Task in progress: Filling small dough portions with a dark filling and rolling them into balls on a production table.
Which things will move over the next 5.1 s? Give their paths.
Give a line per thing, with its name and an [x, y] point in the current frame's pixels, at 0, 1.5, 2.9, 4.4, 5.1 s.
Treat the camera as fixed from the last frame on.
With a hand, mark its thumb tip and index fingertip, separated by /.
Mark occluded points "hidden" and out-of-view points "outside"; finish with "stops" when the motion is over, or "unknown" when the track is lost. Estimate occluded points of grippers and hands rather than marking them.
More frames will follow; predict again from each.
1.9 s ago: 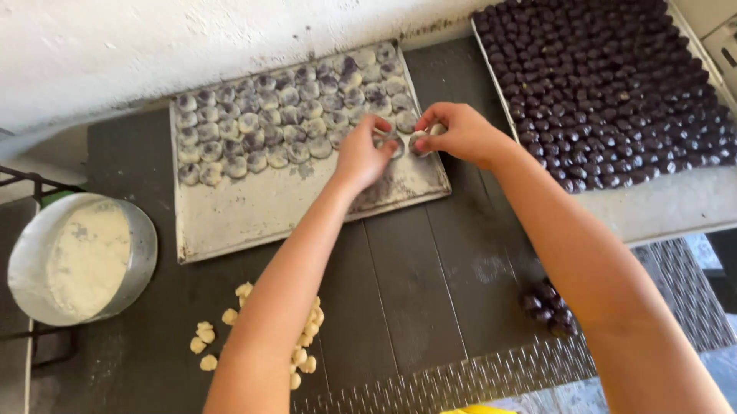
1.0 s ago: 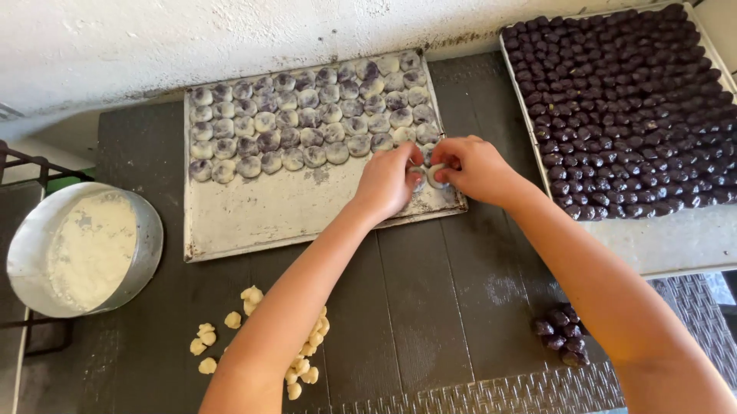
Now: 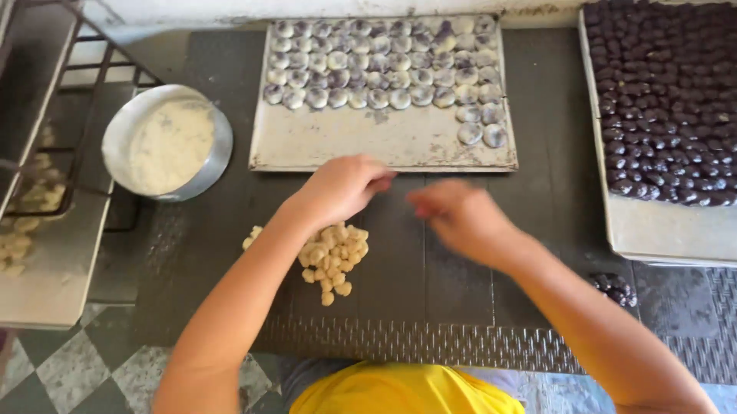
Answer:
pale dough portion: hidden [439, 286] [463, 284] [458, 279] [466, 288]
left hand: [389, 186]/[389, 186] [434, 303]/[426, 292] [403, 263]/[427, 246] [453, 275]/[451, 273] [461, 303]/[460, 268]
right hand: [429, 218]/[414, 206] [447, 288]/[442, 274] [470, 293]/[470, 272] [458, 297]/[460, 288] [474, 292]/[475, 280]

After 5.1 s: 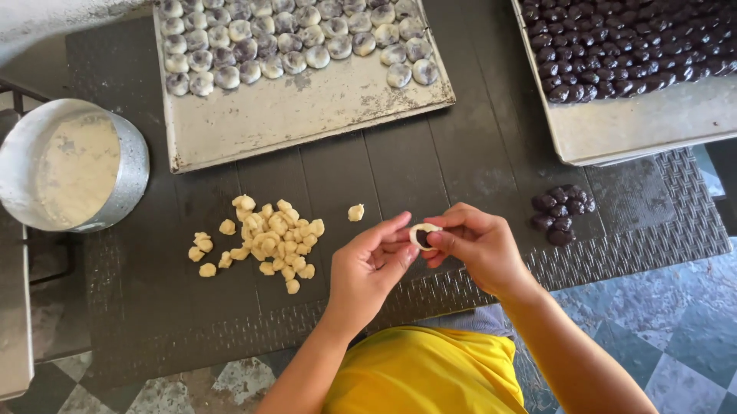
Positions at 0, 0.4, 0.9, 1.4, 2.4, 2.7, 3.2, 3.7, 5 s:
pale dough portion: [424, 236] [421, 242] [422, 241] [419, 246] [437, 158] stops
pale dough portion: [356, 212] [356, 212] [356, 212] [370, 223] [401, 247] [398, 245] [402, 247] [398, 247] [399, 236]
dark filling ball: hidden hidden hidden hidden hidden hidden [569, 210] [392, 254] hidden
left hand: [416, 252]/[408, 216] [418, 244]/[414, 234] [412, 243]/[414, 227] [358, 222]/[361, 212] [408, 284]/[399, 237] [413, 292]/[405, 240] [419, 298]/[415, 249] [393, 246]/[387, 244] [405, 256]/[402, 242]
right hand: [430, 237]/[429, 225] [419, 255]/[417, 237] [421, 241]/[419, 224] [412, 253]/[408, 219] [403, 284]/[399, 246] [431, 257]/[425, 224] [571, 219]/[570, 200] [397, 272]/[391, 261] [412, 237]/[404, 231]

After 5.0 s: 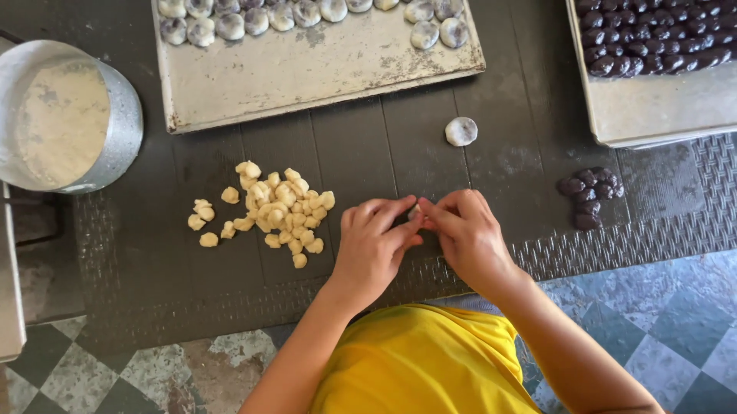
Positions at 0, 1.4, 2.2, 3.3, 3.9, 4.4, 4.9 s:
pale dough portion: [416, 214] [488, 139] [498, 107] stops
pale dough portion: hidden hidden [425, 236] [443, 225] [447, 222] [445, 224] [443, 228]
dark filling ball: hidden hidden hidden hidden [620, 207] [481, 219] [452, 231]
left hand: [425, 236]/[422, 220] [307, 212]/[310, 201] [417, 245]/[416, 238] [449, 265]/[439, 213] [454, 277]/[455, 222] [441, 220]/[437, 217] [439, 237]/[435, 219]
right hand: [432, 216]/[424, 209] [489, 152]/[491, 166] [425, 247]/[415, 215] [443, 263]/[442, 226] [612, 207]/[624, 168] [476, 225]/[483, 206] [448, 234]/[449, 218]

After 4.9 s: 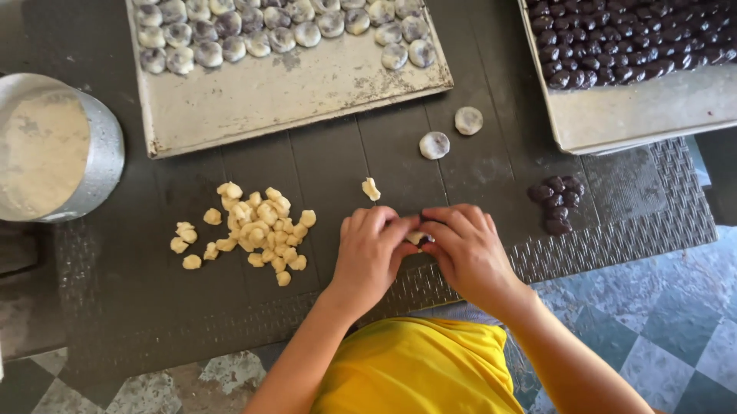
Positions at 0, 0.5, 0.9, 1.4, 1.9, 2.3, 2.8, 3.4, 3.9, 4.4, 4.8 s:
pale dough portion: [417, 238] [427, 223] [408, 240] [406, 239] [411, 247] [466, 152] stops
pale dough portion: [371, 189] [371, 189] [371, 189] [371, 189] [371, 191] [379, 211] [388, 238] [389, 256] [384, 270] [405, 239] [403, 238]
pale dough portion: [212, 216] [212, 216] [212, 216] [212, 216] [212, 216] [212, 216] [212, 216] [212, 216] [209, 215] [345, 233] [365, 207]
left hand: [415, 247]/[409, 230] [429, 233]/[422, 214] [411, 249]/[404, 245] [386, 234]/[401, 208] [369, 198]/[372, 184] [363, 237]/[368, 226] [372, 254]/[379, 245] [370, 273]/[372, 270] [204, 226]/[201, 207] [345, 243]/[354, 223] [375, 249]/[395, 229]
right hand: [422, 243]/[422, 228] [427, 228]/[423, 221] [413, 244]/[410, 235] [401, 235]/[406, 209] [402, 257]/[410, 240] [431, 190]/[441, 181] [380, 249]/[372, 232] [379, 270]/[374, 251] [383, 261]/[367, 259] [402, 256]/[400, 225] [401, 236]/[396, 230]

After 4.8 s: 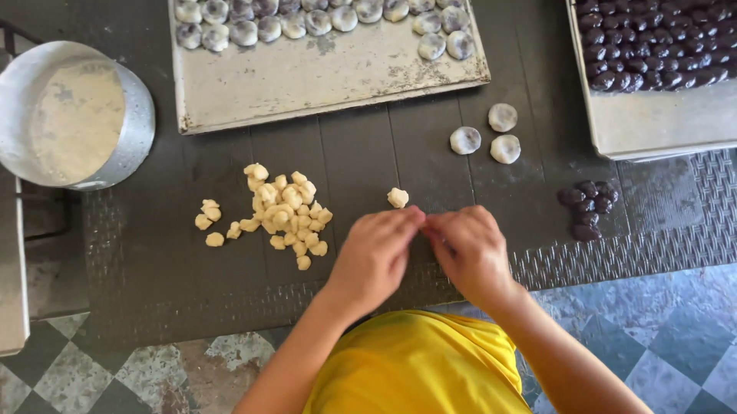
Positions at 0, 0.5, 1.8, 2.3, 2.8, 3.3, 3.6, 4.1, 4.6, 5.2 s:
pale dough portion: [431, 234] [430, 232] [423, 236] [431, 245] [419, 243] [416, 242] [418, 243] [424, 153] stops
pale dough portion: [397, 198] [397, 198] [397, 198] [397, 198] [397, 198] [397, 198] [396, 197] [399, 205] [413, 231] [417, 231]
dark filling ball: hidden hidden [462, 195] [462, 195] [462, 195] [462, 195] [462, 195] [462, 195] [462, 195] [430, 221]
left hand: [404, 241]/[427, 223] [442, 263]/[433, 222] [430, 249]/[421, 230] [429, 258]/[421, 226] [424, 250]/[421, 242] [393, 239]/[411, 231] [380, 209]/[386, 198] [407, 211]/[397, 187] [424, 280]/[408, 228] [411, 229]/[407, 223]
right hand: [431, 230]/[427, 223] [449, 244]/[446, 212] [429, 238]/[429, 213] [437, 242]/[436, 234] [425, 245]/[425, 237] [412, 235]/[417, 212] [413, 248]/[425, 215] [411, 195]/[418, 176] [415, 277]/[416, 232] [425, 231]/[430, 210]

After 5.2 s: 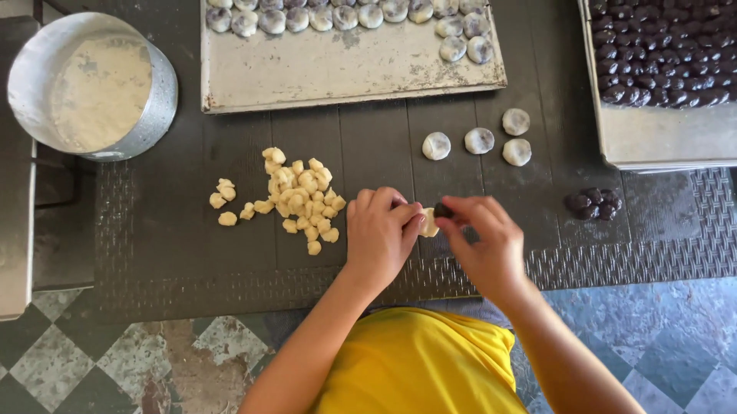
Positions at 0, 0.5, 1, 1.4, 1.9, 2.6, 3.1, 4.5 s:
pale dough portion: [427, 222] [426, 228] [448, 220] [427, 219] [428, 225] [472, 162] stops
pale dough portion: [246, 212] [246, 212] [246, 212] [246, 212] [246, 212] [255, 206] [448, 211] [448, 221]
left hand: [422, 219]/[419, 213] [422, 230]/[422, 221] [451, 214]/[446, 199] [437, 233]/[433, 221] [390, 220]/[414, 189] [258, 214]/[256, 197] [428, 231]/[437, 200] [457, 251]/[451, 227]
right hand: [437, 221]/[444, 200] [430, 228]/[428, 219] [448, 215]/[446, 209] [443, 219]/[437, 210] [426, 225]/[433, 192] [470, 170]/[477, 175] [450, 216]/[449, 208] [630, 216]/[638, 194]

